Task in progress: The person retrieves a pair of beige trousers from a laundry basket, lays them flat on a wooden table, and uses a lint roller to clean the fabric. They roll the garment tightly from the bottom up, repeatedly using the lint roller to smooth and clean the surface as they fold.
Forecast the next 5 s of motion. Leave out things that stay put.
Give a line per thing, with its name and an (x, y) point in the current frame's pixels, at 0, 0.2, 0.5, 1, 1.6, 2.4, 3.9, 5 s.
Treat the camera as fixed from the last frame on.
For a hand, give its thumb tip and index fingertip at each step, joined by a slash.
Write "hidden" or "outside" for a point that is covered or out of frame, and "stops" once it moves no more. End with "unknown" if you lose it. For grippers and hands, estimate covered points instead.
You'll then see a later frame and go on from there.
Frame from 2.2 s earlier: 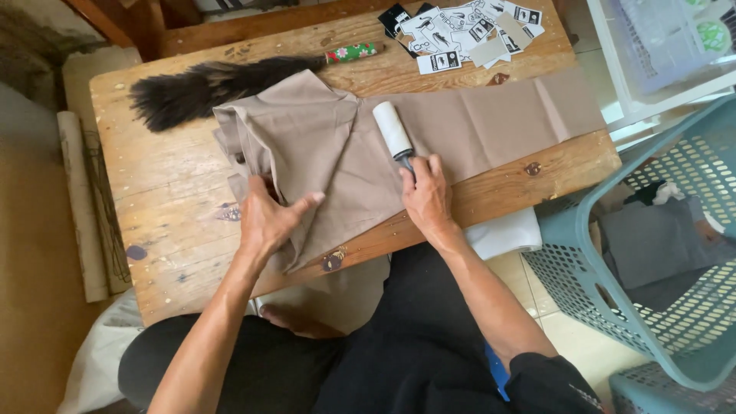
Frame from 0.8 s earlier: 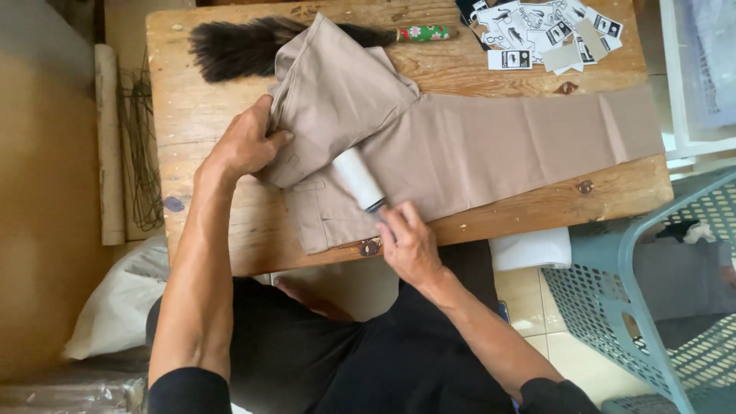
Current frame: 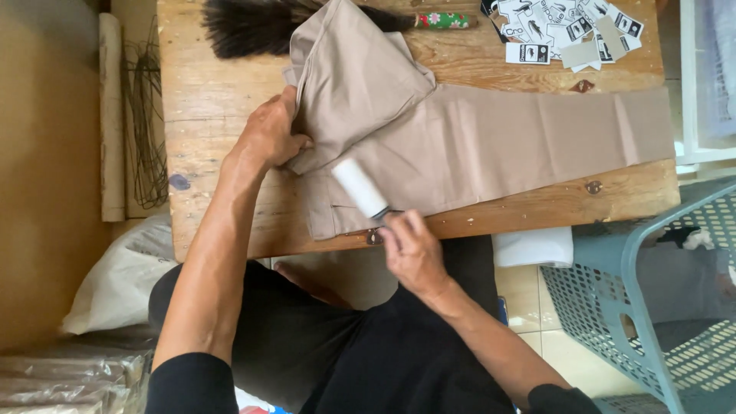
beige trousers: (437, 140) (439, 142) (437, 140) (435, 143) (431, 139) (452, 148) (448, 169) (445, 166)
white lint roller: (366, 197) (393, 191) (371, 212) (358, 214) (402, 208) (580, 178) (534, 123) (585, 107)
left hand: (306, 146)/(295, 110) (305, 147)/(292, 112) (306, 146)/(296, 106) (305, 147)/(294, 111) (306, 149)/(291, 114) (380, 255)/(389, 216) (417, 190)/(435, 185) (364, 193)/(321, 139)
right hand: (381, 231)/(381, 223) (400, 231)/(403, 225) (391, 246)/(392, 245) (388, 234)/(393, 237) (418, 240)/(418, 235) (540, 209)/(557, 210) (519, 159)/(534, 160) (559, 157)/(568, 164)

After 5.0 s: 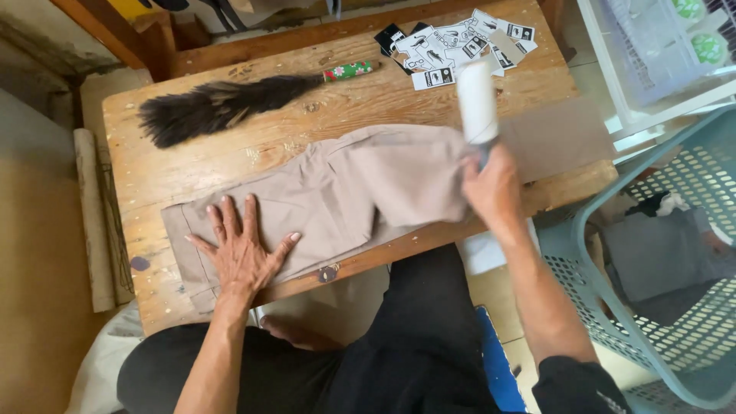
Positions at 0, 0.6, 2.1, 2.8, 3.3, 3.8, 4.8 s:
beige trousers: (368, 193) (379, 183) (377, 188) (357, 168) (361, 175) (366, 170) (369, 176)
white lint roller: (480, 113) (432, 184) (460, 166) (464, 156) (467, 165) (363, 220) (495, 159)
left hand: (297, 235)/(251, 196) (299, 235)/(253, 195) (320, 251)/(317, 223) (209, 260)/(211, 258) (215, 274)/(214, 266) (284, 242)/(287, 236) (279, 244)/(283, 241)
right hand: (473, 161)/(483, 165) (427, 212)/(438, 191) (475, 190)/(483, 176) (484, 171)/(485, 171) (484, 181)/(481, 168) (386, 214)/(389, 212) (509, 170)/(513, 168)

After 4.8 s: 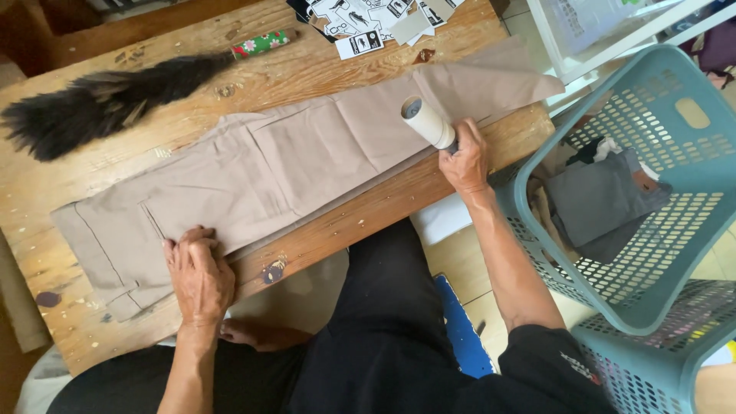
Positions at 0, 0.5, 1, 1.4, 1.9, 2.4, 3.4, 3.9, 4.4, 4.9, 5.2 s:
beige trousers: (299, 163) (304, 161) (310, 156) (333, 148) (351, 131) stops
white lint roller: (432, 128) (423, 129) (389, 106) (404, 88) (378, 101) (258, 182) (253, 196) (268, 225) (264, 235) (234, 215) (236, 175)
left hand: (212, 251)/(215, 247) (206, 262)/(214, 261) (206, 279)/(214, 270) (265, 261)/(249, 245) (281, 234)/(264, 197) (251, 236)/(221, 194) (250, 240)/(217, 193) (251, 239)/(219, 194) (238, 250)/(211, 211) (209, 256)/(163, 245) (206, 256)/(157, 246)
right hand: (448, 138)/(451, 135) (449, 150)/(453, 146) (409, 135)/(416, 115) (410, 121)/(422, 114) (389, 130)/(403, 124) (299, 200)/(289, 186) (287, 227)/(285, 212) (299, 254)/(298, 241) (297, 259)/(296, 247) (271, 239)/(268, 228) (267, 215)/(266, 203)

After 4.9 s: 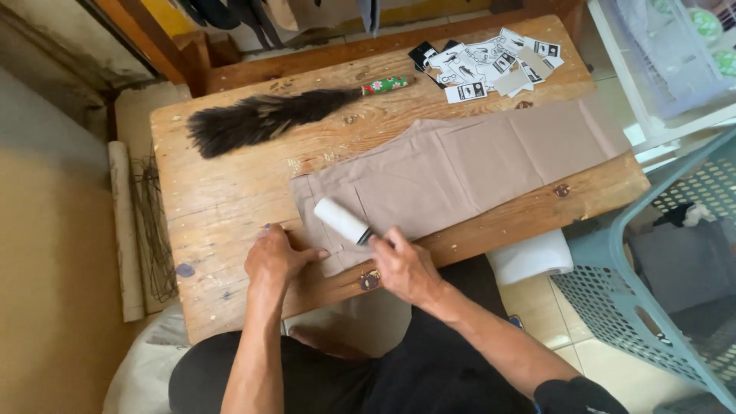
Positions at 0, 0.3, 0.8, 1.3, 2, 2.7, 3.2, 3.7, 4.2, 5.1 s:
white lint roller: (347, 225) (354, 191) (337, 195) (307, 202) (312, 188) (315, 236) (299, 274) (362, 230) (340, 226) (361, 186)
left hand: (323, 257)/(284, 242) (320, 257)/(279, 242) (322, 257)/(276, 240) (317, 249)/(278, 240) (317, 252)/(276, 239) (223, 209)/(215, 217) (237, 211)/(230, 218) (308, 235)/(273, 224) stops
right hand: (375, 251)/(373, 241) (374, 230)/(375, 219) (358, 227)/(356, 217) (338, 221)/(338, 217) (340, 217)/(343, 211) (336, 266)/(336, 257) (324, 302)/(323, 294) (376, 265)/(376, 259) (362, 258)/(365, 254) (370, 223)/(372, 219)

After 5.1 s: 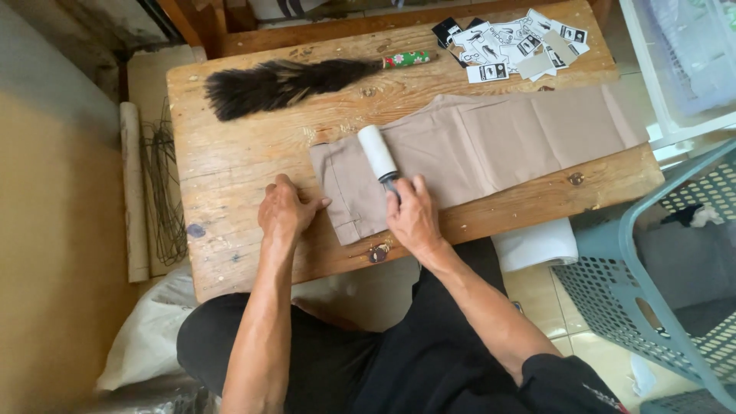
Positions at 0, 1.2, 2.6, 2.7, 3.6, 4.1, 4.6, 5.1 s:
beige trousers: (476, 147) (476, 147) (448, 169) (435, 171) stops
white lint roller: (381, 160) (414, 182) (436, 205) (408, 217) (490, 161) (470, 139) (494, 124) (488, 164)
left hand: (327, 206)/(293, 194) (340, 209)/(319, 199) (313, 242)/(294, 207) (297, 241)/(274, 198) (385, 239)/(351, 181) stops
right hand: (387, 198)/(389, 194) (422, 221)/(421, 212) (441, 243)/(443, 234) (422, 251)/(422, 244) (476, 199)/(479, 188) (454, 183)/(456, 171) (480, 165)/(483, 153) (477, 207)/(480, 195)

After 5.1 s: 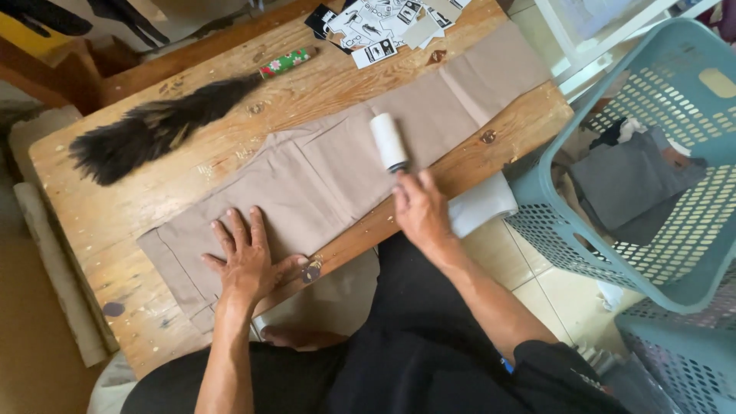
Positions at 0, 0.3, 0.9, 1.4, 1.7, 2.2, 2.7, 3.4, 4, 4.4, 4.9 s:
beige trousers: (339, 173) (339, 173) (327, 185) (311, 194) (311, 194) (311, 194) (312, 193) (247, 227) (242, 234) stops
white lint roller: (391, 148) (378, 180) (344, 210) (372, 194) (427, 142) (388, 130) (430, 106) (308, 199) (365, 158) (327, 224) (338, 192)
left hand: (304, 261)/(252, 211) (305, 261)/(252, 209) (341, 221)/(310, 181) (322, 233)/(290, 193) (322, 234)/(290, 194) (322, 235)/(289, 194) (349, 209)/(312, 177) (289, 234)/(253, 215) (303, 230)/(269, 193) (297, 231)/(261, 196) (316, 225)/(278, 189)
right hand: (393, 194)/(392, 182) (392, 220)/(389, 210) (367, 242)/(364, 233) (397, 220)/(396, 212) (425, 183)/(426, 175) (391, 175)/(391, 169) (435, 146)/(436, 135) (340, 227)/(333, 216) (385, 197)/(379, 188) (360, 247)/(353, 238) (369, 221)/(365, 213)

